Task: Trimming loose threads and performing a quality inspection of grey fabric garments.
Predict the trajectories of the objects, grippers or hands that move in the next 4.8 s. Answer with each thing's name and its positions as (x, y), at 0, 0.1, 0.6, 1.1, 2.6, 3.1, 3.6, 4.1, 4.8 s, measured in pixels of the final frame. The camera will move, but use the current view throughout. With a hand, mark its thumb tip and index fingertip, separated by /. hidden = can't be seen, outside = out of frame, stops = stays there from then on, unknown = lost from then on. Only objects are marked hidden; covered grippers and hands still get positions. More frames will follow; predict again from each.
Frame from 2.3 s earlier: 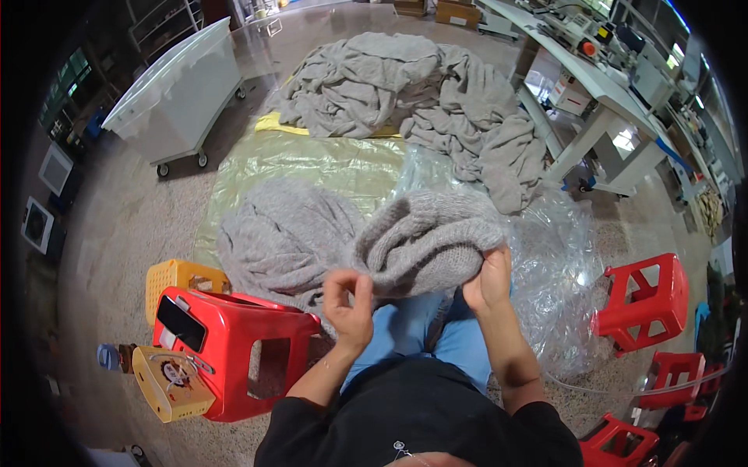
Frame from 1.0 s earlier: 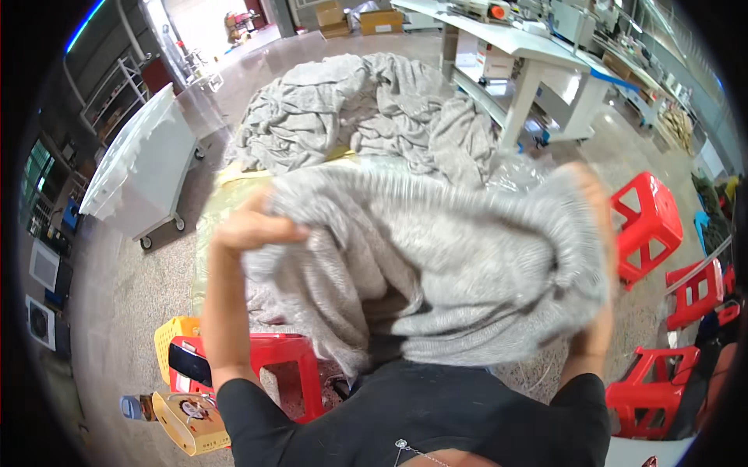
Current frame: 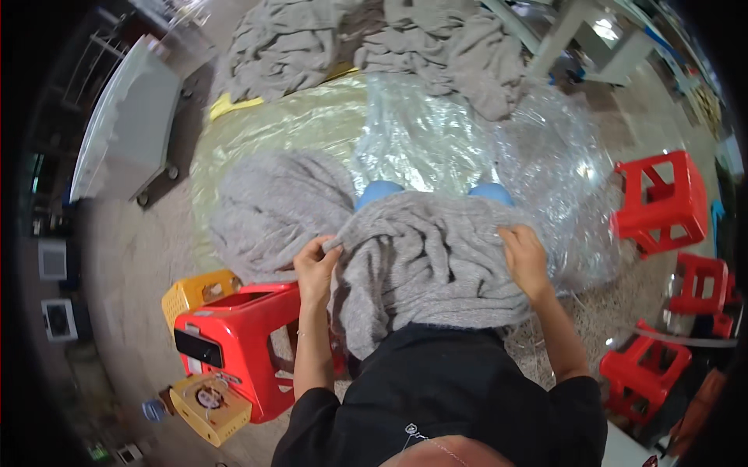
grey knit garment: (427, 263) (423, 263) (448, 276) (430, 274) (425, 272) (428, 276) (428, 281) stops
left hand: (339, 246)/(337, 236) (338, 238)/(338, 229) (386, 228)/(387, 217) (391, 243)/(389, 235) (396, 256)/(401, 249) (393, 255)/(395, 249) (414, 260)/(411, 255) (417, 256)/(415, 247) (387, 237)/(384, 231)
right hand: (504, 248)/(501, 231) (505, 238)/(499, 226) (450, 365)/(439, 369) (406, 278)/(396, 269) (416, 263)/(417, 257) (465, 232)/(460, 221) (418, 255)/(415, 239) (423, 229)/(427, 227) (399, 255)/(406, 241)

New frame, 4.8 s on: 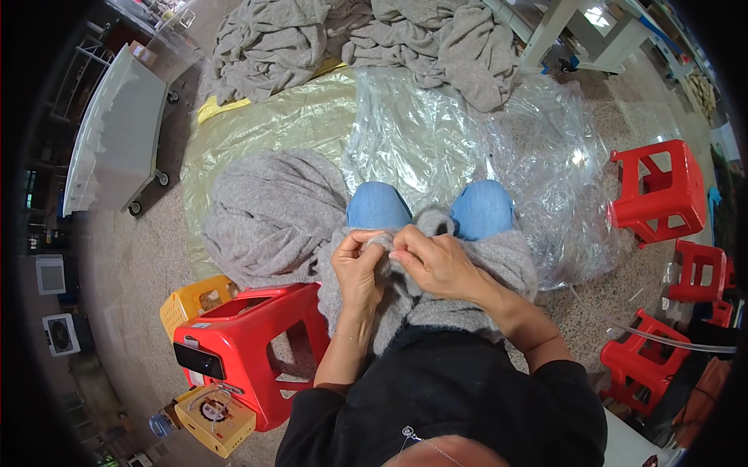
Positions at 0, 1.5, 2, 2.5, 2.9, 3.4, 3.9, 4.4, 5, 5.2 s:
left hand: (383, 242)/(379, 237) (403, 246)/(408, 248) (398, 244)/(403, 245) (406, 254)/(409, 250) (403, 250)/(405, 251) (406, 270)/(405, 264) (387, 274)/(393, 260) (396, 278)/(407, 264) (374, 241)/(379, 235) (385, 243)/(390, 239)
right hand: (396, 262)/(403, 247) (434, 268)/(425, 260) (439, 268)/(424, 258) (440, 264)/(425, 252) (437, 266)/(424, 258) (439, 269)/(427, 260) (427, 267)/(419, 257) (429, 270)/(425, 256) (460, 237)/(436, 216) (438, 231)/(423, 216)

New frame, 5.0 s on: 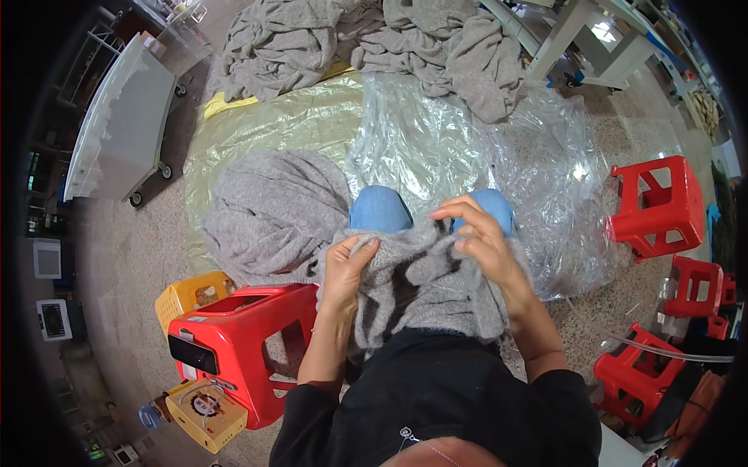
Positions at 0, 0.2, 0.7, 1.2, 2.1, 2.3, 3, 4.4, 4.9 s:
grey knit garment: (427, 284) (427, 284) (428, 286) (428, 287) (415, 284) (417, 284) (427, 270) (427, 287) (415, 297)
left hand: (377, 242)/(381, 236) (388, 244)/(392, 241) (409, 251)/(410, 243) (402, 243)/(396, 238) (400, 248)/(401, 236) (397, 243)/(397, 232) (339, 230)/(353, 227) (409, 238)/(412, 235) (416, 269)/(417, 260)
right hand: (462, 241)/(439, 220) (442, 233)/(427, 218) (421, 225)/(423, 234) (414, 238)/(417, 235) (418, 240)/(418, 238) (414, 245)/(412, 242) (487, 221)/(474, 205) (437, 253)/(427, 246) (445, 264)/(429, 251)

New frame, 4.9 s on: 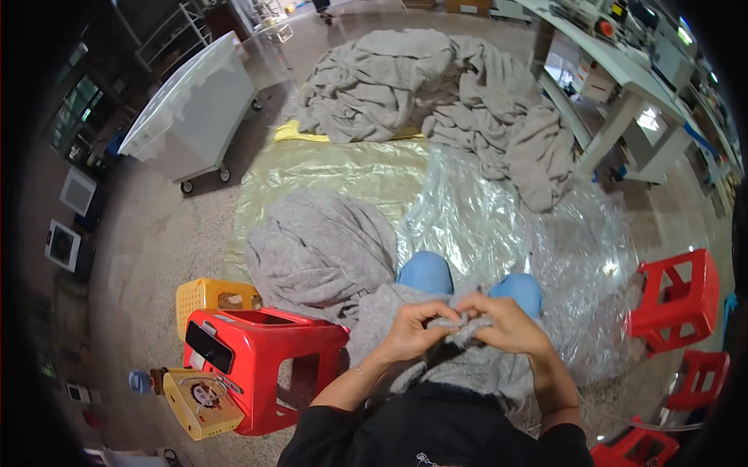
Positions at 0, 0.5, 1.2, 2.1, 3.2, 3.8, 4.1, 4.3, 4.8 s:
grey knit garment: (444, 350) (451, 333) (452, 344) (454, 347) (459, 345) (472, 333) (461, 338) stops
left hand: (450, 327)/(454, 319) (435, 314)/(445, 307) (436, 306)/(435, 304) (442, 306)/(440, 303) (422, 290)/(420, 283) (411, 284)/(417, 285) (444, 295)/(447, 295) (446, 297)/(449, 298) (449, 304)/(449, 299)
right hand: (477, 326)/(467, 313) (455, 324)/(463, 317) (464, 299)/(465, 282) (453, 301)/(451, 295) (453, 314)/(451, 302) (529, 311)/(521, 286) (477, 323)/(475, 309) (470, 320)/(469, 305) (470, 318)/(467, 307)

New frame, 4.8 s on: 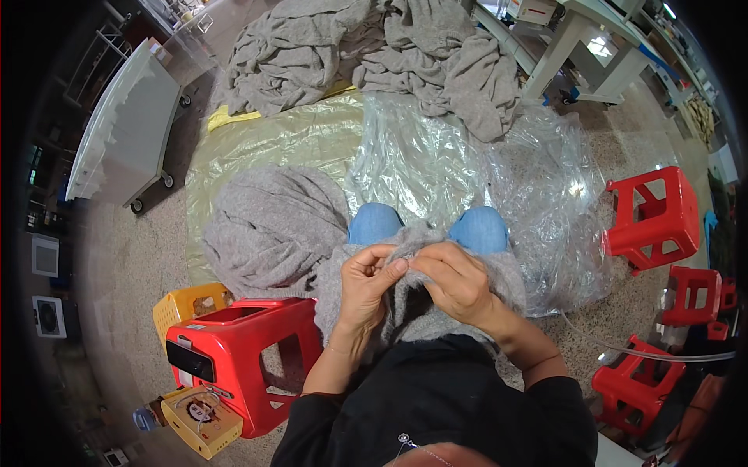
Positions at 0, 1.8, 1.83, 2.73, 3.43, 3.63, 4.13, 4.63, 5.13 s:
grey knit garment: (418, 295) (418, 287) (417, 287) (418, 288) (421, 289) (431, 289) (576, 266) (622, 284) (510, 244)
left hand: (402, 261)/(401, 255) (389, 279)/(393, 272) (390, 279)/(394, 273) (408, 276)/(403, 261) (398, 266)/(391, 249) (410, 278)/(399, 232) (385, 254)/(386, 237) (419, 259)/(400, 214) (511, 256)/(519, 232)
right hand: (428, 271)/(419, 262) (413, 293)/(422, 285) (411, 294)/(421, 285) (428, 273)/(422, 264) (432, 273)/(420, 246) (490, 244)/(475, 215) unknown

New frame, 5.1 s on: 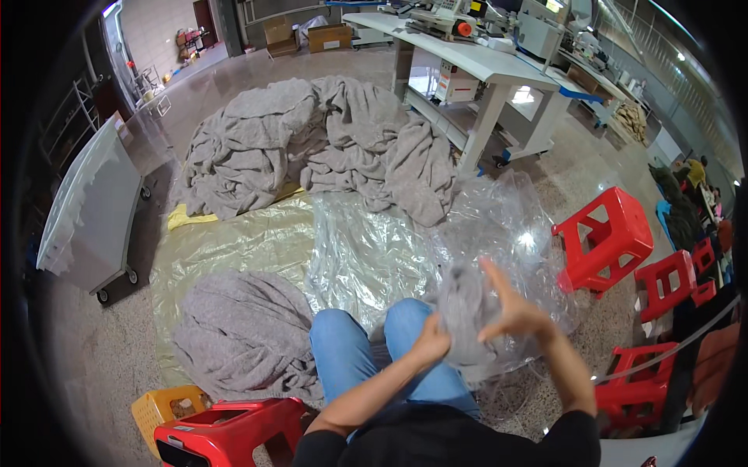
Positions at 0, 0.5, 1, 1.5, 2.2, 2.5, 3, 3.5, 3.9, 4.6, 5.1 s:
grey knit garment: (465, 318) (475, 306) (414, 133) (418, 147) stops
grey knit garment: (243, 335) (243, 335) (243, 335) (237, 341) (239, 344) (248, 338) (202, 400) (372, 335) (398, 357) (394, 353) (470, 362)
left hand: (465, 332)/(468, 309) (381, 358)/(381, 347) (357, 362)/(357, 357) (309, 371)/(297, 371) (297, 358)/(289, 355) (248, 359)/(241, 356) unknown
right hand: (480, 339)/(483, 262) (482, 275)/(480, 262) (389, 205)/(386, 199) (424, 340)/(418, 326) (417, 330)/(407, 317) (307, 348)/(286, 318) (309, 324)/(296, 306) (503, 272)/(495, 261) (489, 329)/(487, 326) (495, 315)/(498, 304) (655, 316)/(657, 311)

